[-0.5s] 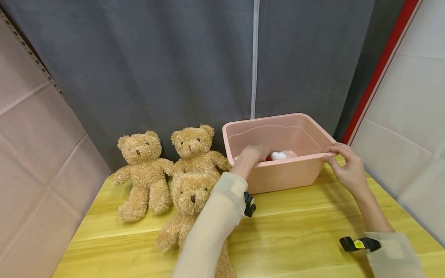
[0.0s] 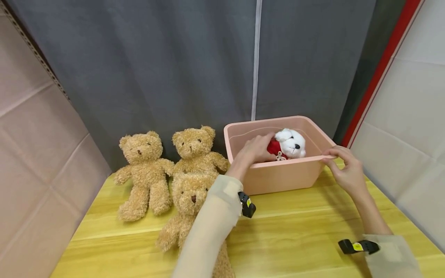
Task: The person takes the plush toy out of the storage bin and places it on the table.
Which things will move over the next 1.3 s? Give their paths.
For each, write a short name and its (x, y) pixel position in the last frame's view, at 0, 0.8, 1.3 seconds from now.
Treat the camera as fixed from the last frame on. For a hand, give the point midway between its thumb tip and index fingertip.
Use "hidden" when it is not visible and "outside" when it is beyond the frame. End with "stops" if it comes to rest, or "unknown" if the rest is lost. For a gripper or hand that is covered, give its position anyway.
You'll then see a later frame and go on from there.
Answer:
white plush dog in red vest: (280, 148) (280, 122) (266, 112)
left hand: (277, 147) (273, 117) (256, 106)

